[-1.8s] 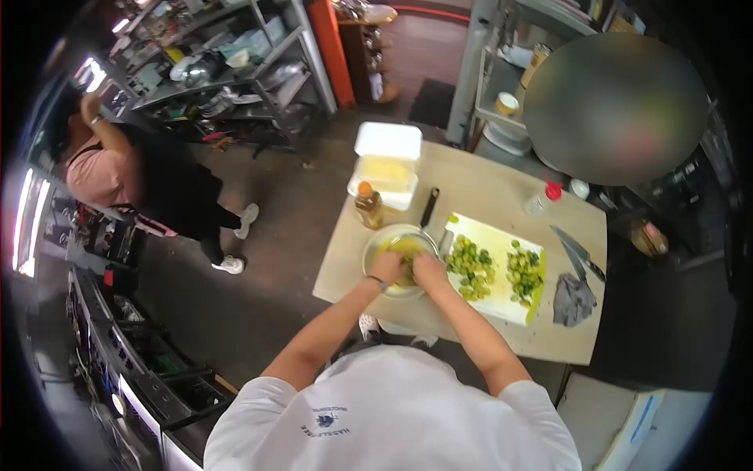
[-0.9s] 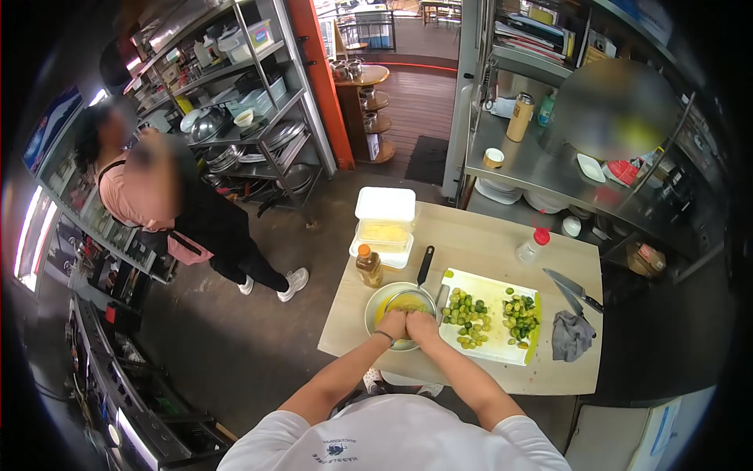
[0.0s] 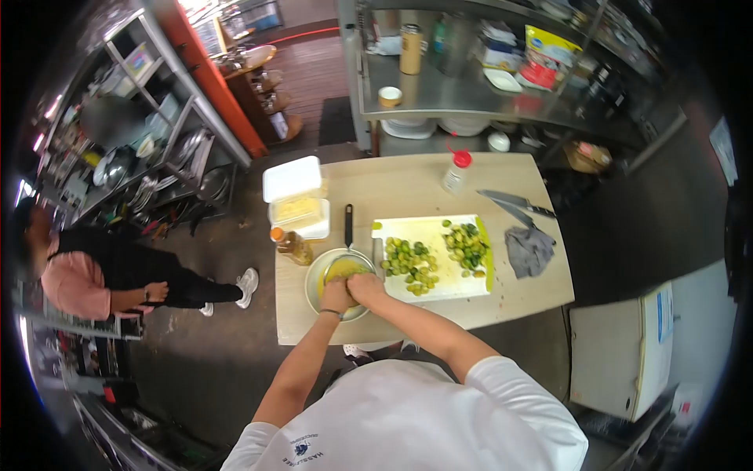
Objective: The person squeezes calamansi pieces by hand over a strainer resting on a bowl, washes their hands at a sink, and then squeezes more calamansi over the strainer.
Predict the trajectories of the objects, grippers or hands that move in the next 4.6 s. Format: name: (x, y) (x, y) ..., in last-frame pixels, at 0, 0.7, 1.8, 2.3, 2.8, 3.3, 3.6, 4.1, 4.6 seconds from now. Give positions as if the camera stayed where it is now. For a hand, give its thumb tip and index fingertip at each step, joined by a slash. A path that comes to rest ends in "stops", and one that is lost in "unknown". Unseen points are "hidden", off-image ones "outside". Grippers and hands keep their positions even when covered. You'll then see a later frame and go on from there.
calamansi pieces: (348, 287) (348, 286) (464, 251) hidden hidden hidden hidden hidden hidden
left hand: (358, 294)/(349, 285) (347, 289)/(346, 284) (461, 255)/(456, 246) (425, 252)/(423, 246) (421, 292)/(417, 284) (415, 285)/(414, 281) (412, 288)/(409, 284) (415, 289)/(411, 281) (407, 287)/(403, 280)
right hand: (354, 285)/(356, 288) (353, 286)/(354, 288) (472, 253)/(475, 253) (480, 275)/(479, 274) (426, 286)/(429, 276) (438, 283)/(440, 275) (435, 285)/(437, 281) (430, 282)/(429, 275) (415, 286)/(414, 273)

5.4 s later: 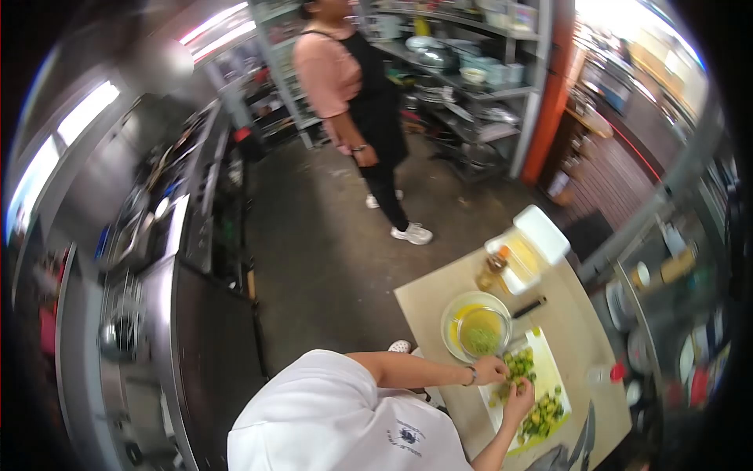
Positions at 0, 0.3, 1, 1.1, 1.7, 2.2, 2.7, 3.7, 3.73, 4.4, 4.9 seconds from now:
calamansi pieces: (509, 379) (499, 350) (478, 326) (477, 326) (479, 326) (484, 324) (479, 321) (482, 331) (481, 330) (489, 335) (526, 435)
left hand: (502, 377)/(504, 373) (496, 346)/(497, 348) (471, 331)/(471, 329) (469, 330)/(469, 329) (474, 329)/(475, 331) (479, 333)/(480, 330) (477, 329)/(478, 328) (477, 330)/(477, 329) (476, 331)/(477, 329) (484, 329)/(488, 329) (517, 408)/(520, 405)
right hand: (514, 386)/(521, 381) (498, 353)/(506, 346) (479, 333)/(481, 330) (477, 333)/(479, 330) (478, 328)/(479, 327) (482, 329)/(485, 329) (478, 328)/(482, 324) (479, 336)/(479, 340) (478, 337)/(479, 340) (482, 339)/(482, 340) (514, 433)/(516, 432)

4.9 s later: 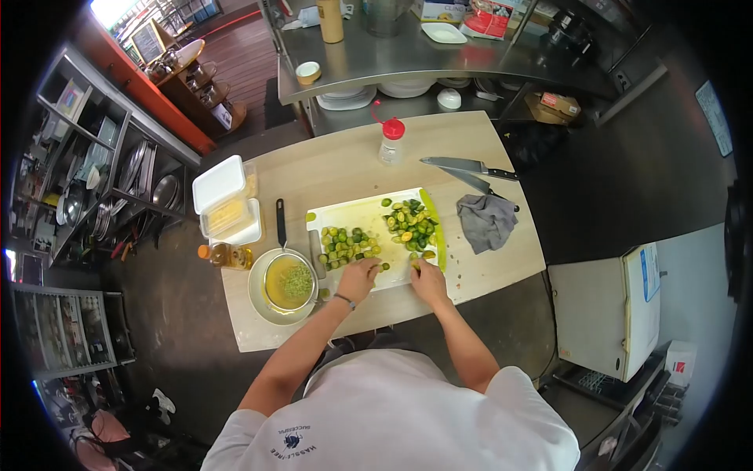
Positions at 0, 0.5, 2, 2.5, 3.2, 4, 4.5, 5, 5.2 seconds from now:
calamansi pieces: hidden hidden (310, 271) (286, 285) (289, 288) (289, 292) (284, 293) (283, 291) (297, 281)
left hand: (378, 267)/(377, 262) (375, 259)/(373, 255) (308, 270)/(312, 265) (281, 283)/(287, 281) (285, 286)/(286, 290) (286, 295)/(286, 294) (279, 293)/(280, 291) (282, 287)/(282, 285) (296, 277)/(294, 272)
right hand: (413, 269)/(413, 264) (427, 265)/(428, 258) (315, 274)/(309, 264) (287, 289)/(282, 277) (288, 285)/(290, 280) (290, 289)/(293, 287) (287, 288)/(289, 286) (289, 291)/(290, 289) (329, 277)/(330, 276)

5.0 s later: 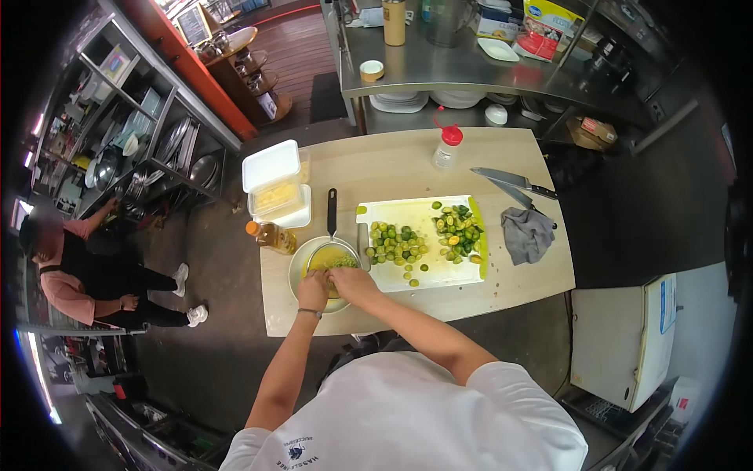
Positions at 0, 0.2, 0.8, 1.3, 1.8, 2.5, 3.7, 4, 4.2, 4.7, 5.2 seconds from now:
calamansi pieces: (328, 278) (346, 270) (467, 246) hidden hidden hidden hidden hidden hidden hidden hidden
calamansi pieces: hidden hidden hidden hidden (413, 265) (411, 265) (327, 276) (327, 277) (328, 278) (325, 279) (407, 267)
left hand: (327, 274)/(327, 273) (346, 265)/(343, 260) (461, 251)/(458, 246) (421, 281)/(418, 274) (409, 275)/(407, 271) (405, 265)/(405, 260) (323, 279)/(325, 278) (323, 280)/(325, 282) (323, 281)/(324, 281) (322, 276)/(321, 270) (404, 264)/(405, 260)
right hand: (335, 278)/(336, 277) (379, 269)/(379, 268) (478, 252)/(481, 243) (447, 278)/(448, 272) (424, 267)/(428, 264) (410, 270)/(413, 264) (330, 271)/(332, 271) (334, 272)/(335, 273) (336, 276)/(335, 275) (327, 278)/(334, 278) (410, 268)/(408, 264)

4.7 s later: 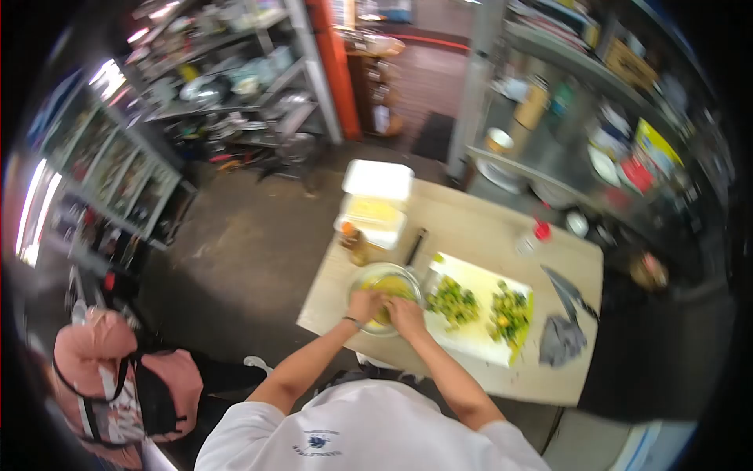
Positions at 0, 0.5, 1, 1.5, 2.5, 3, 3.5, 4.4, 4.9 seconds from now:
calamansi pieces: (384, 303) (459, 327) (520, 318) hidden hidden hidden hidden hidden hidden
calamansi pieces: hidden hidden hidden hidden hidden (466, 321) (429, 310) (394, 304) (394, 303)
left hand: (381, 299)/(383, 294) (458, 323)/(459, 319) (469, 356)/(469, 352) (448, 337)/(448, 328) (466, 316)/(465, 314) (469, 317)/(470, 310) (428, 315)/(431, 302) (395, 307)/(392, 302) (391, 305)/(391, 298)
right hand: (388, 303)/(393, 306) (462, 328)/(462, 324) (519, 321)/(523, 316) (474, 321)/(478, 312) (477, 336)/(479, 327) (466, 330)/(463, 320) (430, 320)/(428, 310) (401, 296)/(399, 290) (397, 300)/(395, 291)

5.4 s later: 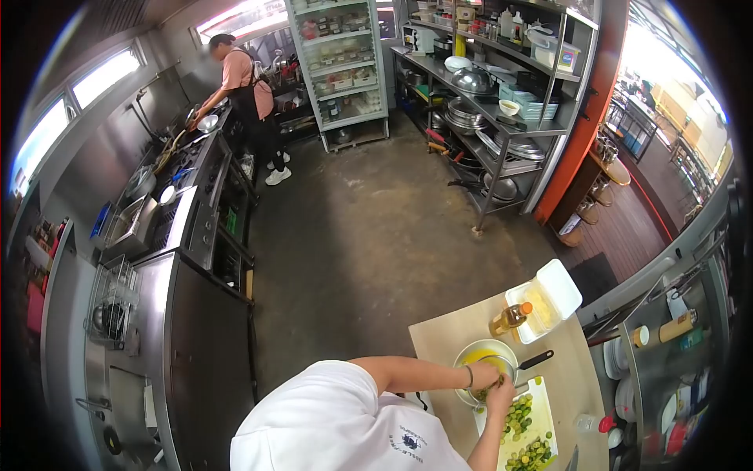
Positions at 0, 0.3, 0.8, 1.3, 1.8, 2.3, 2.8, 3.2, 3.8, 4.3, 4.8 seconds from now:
calamansi pieces: (500, 379) (496, 377) (491, 378) (488, 378) (491, 379) (491, 379) (488, 378) (490, 377) (528, 440) outside hidden
left hand: (488, 383)/(488, 381) (486, 381)/(485, 379) (482, 382)/(481, 380) (482, 379)/(482, 377) (487, 376)/(486, 375) (485, 375)/(487, 374) (483, 375)/(485, 375) (487, 377)/(488, 378) (529, 435)/(531, 431) (545, 442)/(548, 440) (522, 431)/(526, 430)
right hand: (497, 381)/(503, 376) (490, 379)/(493, 374) (488, 377)/(490, 374) (493, 382)/(494, 382) (496, 381)/(495, 383) (497, 382)/(496, 383) (491, 383)/(492, 381) (491, 384)/(492, 382) (526, 446)/(529, 447) outside (514, 442)/(519, 439)

